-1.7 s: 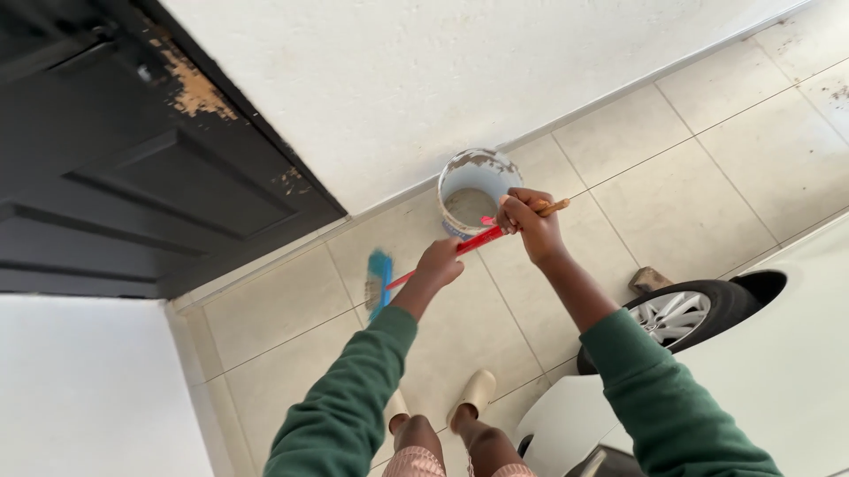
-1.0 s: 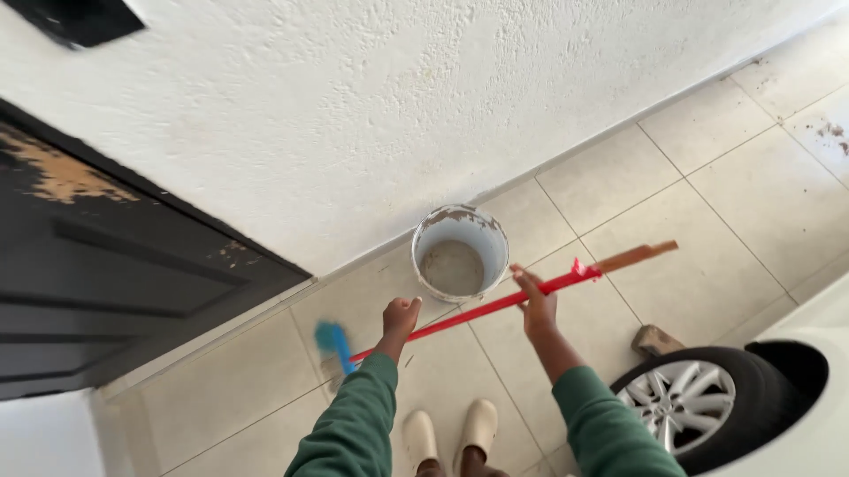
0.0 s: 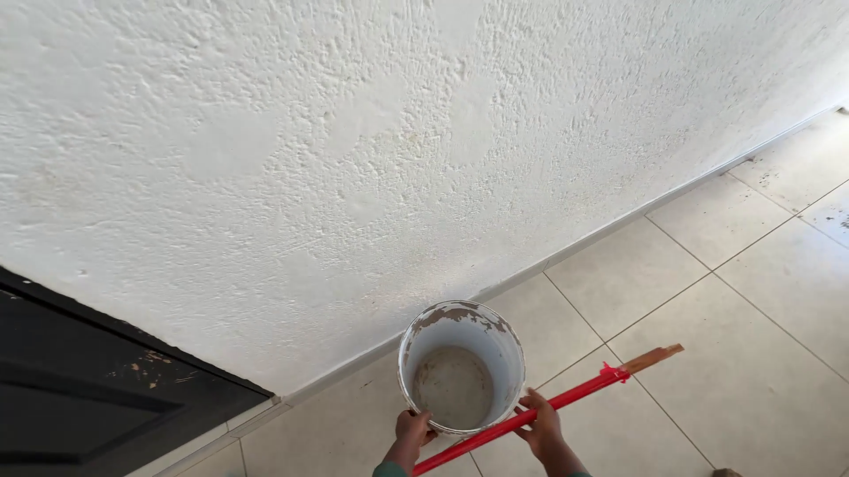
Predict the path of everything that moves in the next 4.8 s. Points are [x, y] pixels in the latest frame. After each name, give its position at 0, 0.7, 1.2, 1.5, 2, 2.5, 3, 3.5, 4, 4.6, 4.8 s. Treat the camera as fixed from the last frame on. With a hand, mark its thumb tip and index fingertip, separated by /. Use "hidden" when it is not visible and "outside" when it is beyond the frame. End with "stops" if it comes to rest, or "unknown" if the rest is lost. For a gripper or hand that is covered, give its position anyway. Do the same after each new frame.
white and blue paint bucket: [460, 370] [504, 365] [731, 279] hidden hidden outside outside outside outside outside outside
red-handled broom with blue head: [501, 429] [557, 424] [784, 352] outside outside outside outside outside outside outside outside
left hand: [431, 408]/[425, 409] [433, 399]/[422, 410] [519, 311]/[513, 321] [591, 271]/[594, 290] [743, 180]/[712, 212] outside/[848, 166] outside outside outside outside outside
right hand: [527, 392]/[525, 391] [567, 371]/[563, 395] [846, 250]/outside outside outside outside outside outside outside outside outside

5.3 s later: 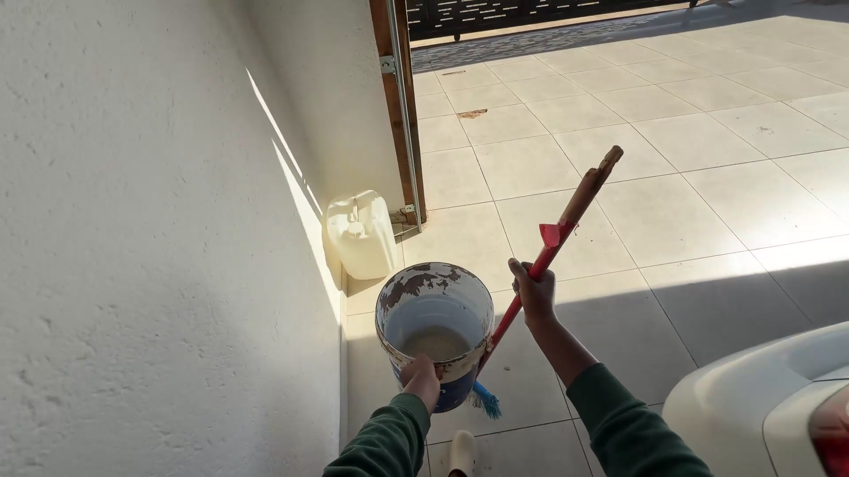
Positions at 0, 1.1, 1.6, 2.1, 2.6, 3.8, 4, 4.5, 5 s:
white and blue paint bucket: [434, 331] hidden [440, 274] [440, 274] [440, 274] [440, 274] [440, 274] [440, 274] hidden
red-handled broom with blue head: [520, 301] [509, 204] [484, 188] [488, 194] [496, 215] [511, 175] [521, 178] [609, 219] [722, 443]
right hand: [512, 254]/[521, 275] [501, 187]/[507, 202] [478, 172]/[482, 185] [479, 179]/[483, 192] [487, 197]/[492, 211] [504, 131]/[502, 148] [513, 136]/[509, 153] [609, 159]/[597, 178] [775, 401]/[737, 411]

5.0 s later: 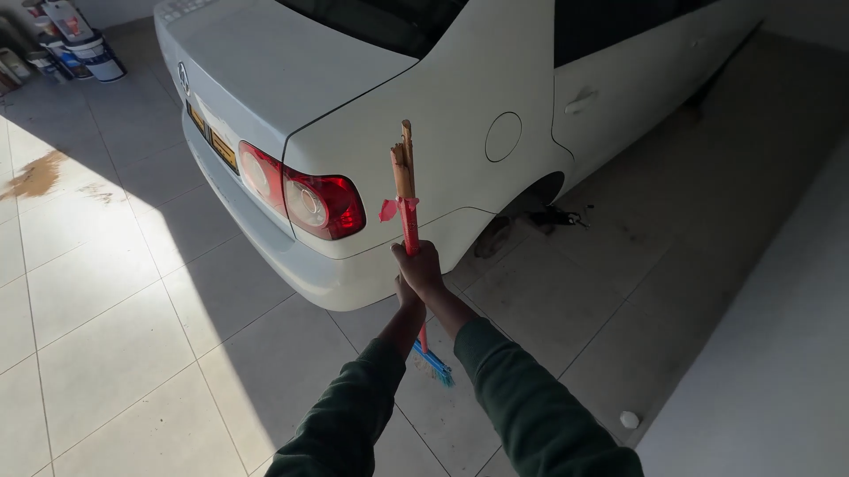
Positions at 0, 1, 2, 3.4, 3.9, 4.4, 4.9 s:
red-handled broom with blue head: [415, 269] [709, 214] [792, 160] outside outside outside outside
left hand: [411, 271]/[429, 270] [698, 205]/[707, 217] [773, 155]/[790, 174] [846, 58]/outside outside outside outside
right hand: [394, 248]/[404, 263] [714, 176]/[716, 192] [801, 123]/[808, 138] outside outside outside outside

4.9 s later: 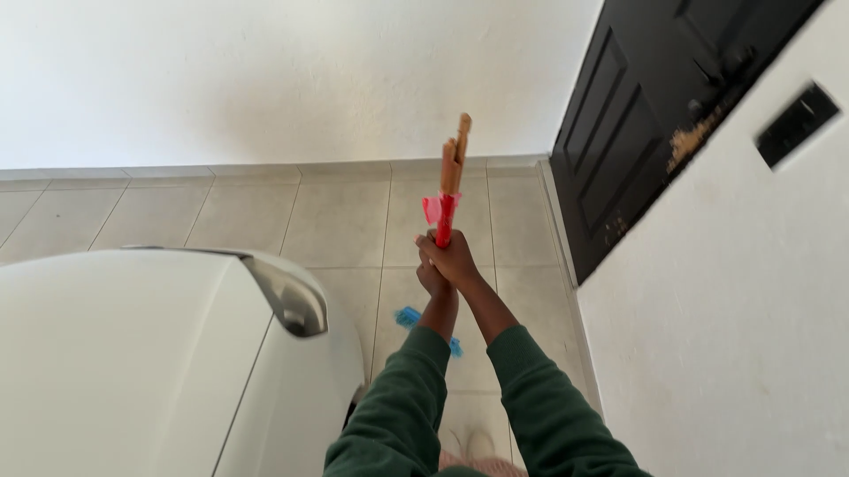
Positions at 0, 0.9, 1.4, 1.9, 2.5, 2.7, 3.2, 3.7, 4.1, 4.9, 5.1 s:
red-handled broom with blue head: [440, 258] [446, 137] [431, 139] [423, 158] [423, 170] [423, 167] [450, 136] [443, 129] [422, 148] [471, 127] [476, 119]
left hand: [421, 246]/[442, 255] [441, 144]/[446, 160] [448, 146]/[447, 135] [439, 170]/[437, 171] [438, 188]/[438, 187] [436, 184]/[437, 183] [454, 151]/[452, 153] [442, 144]/[439, 148] [428, 162]/[426, 166] [477, 132]/[478, 132] [485, 124]/[485, 123]
right hand: [417, 239]/[434, 258] [448, 99]/[448, 102] [445, 122]/[445, 123] [428, 135]/[427, 141] [426, 152]/[427, 156] [425, 148]/[428, 156] [442, 125]/[448, 130] [435, 117]/[441, 126] [422, 130]/[424, 136] [471, 98]/[480, 106] [482, 89]/[489, 99]

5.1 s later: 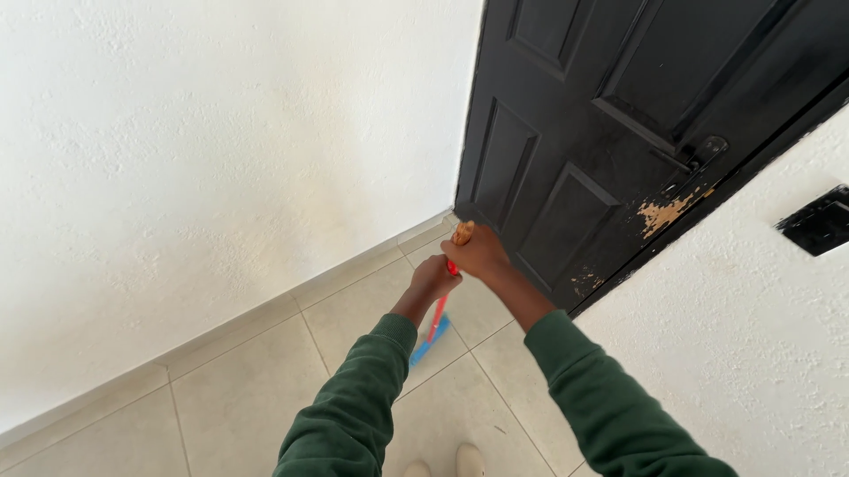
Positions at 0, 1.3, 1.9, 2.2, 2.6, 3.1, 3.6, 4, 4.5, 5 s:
red-handled broom with blue head: [447, 285] [565, 348] [478, 296] [442, 265] [487, 254] [546, 301] [611, 392] [679, 397] [558, 359] [634, 439]
left hand: [458, 278]/[452, 271] [576, 351]/[570, 345] [494, 292]/[488, 295] [453, 267]/[449, 271] [501, 268]/[498, 267] [568, 327]/[562, 325] [623, 416]/[606, 404] [684, 419]/[648, 402] [567, 371]/[551, 361] [630, 446]/[613, 436]
right hand: [448, 245]/[460, 252] [586, 337]/[586, 339] [503, 281]/[503, 284] [456, 255]/[455, 254] [506, 241]/[506, 244] [584, 288]/[584, 294] [648, 381]/[645, 389] [718, 387]/[707, 393] [583, 352]/[581, 354] [672, 440]/[663, 446]

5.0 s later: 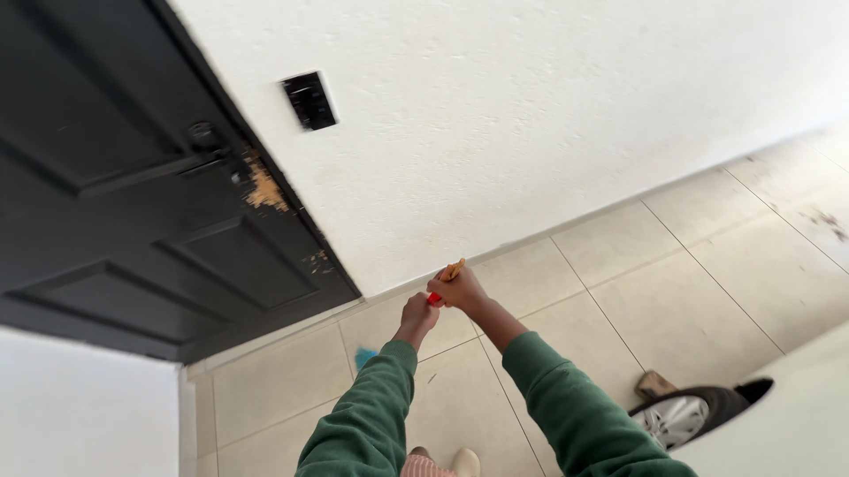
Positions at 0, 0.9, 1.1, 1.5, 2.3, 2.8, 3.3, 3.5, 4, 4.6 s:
red-handled broom with blue head: [431, 301] [495, 233] [485, 250] [502, 256] [522, 238] [430, 329] [465, 341] [503, 315] [530, 284] [452, 364]
left hand: [439, 299]/[433, 306] [490, 248]/[485, 248] [491, 251]/[476, 260] [504, 261]/[501, 269] [513, 250]/[507, 252] [428, 333]/[424, 335] [468, 336]/[465, 341] [504, 311]/[502, 313] [529, 287]/[522, 294] [453, 367]/[450, 363]
right hand: [429, 285]/[433, 290] [500, 210]/[500, 217] [491, 229]/[491, 235] [514, 236]/[514, 241] [533, 212]/[531, 220] [434, 309]/[434, 317] [478, 316]/[477, 321] [517, 293]/[516, 299] [540, 259]/[537, 267] [458, 341]/[458, 349]

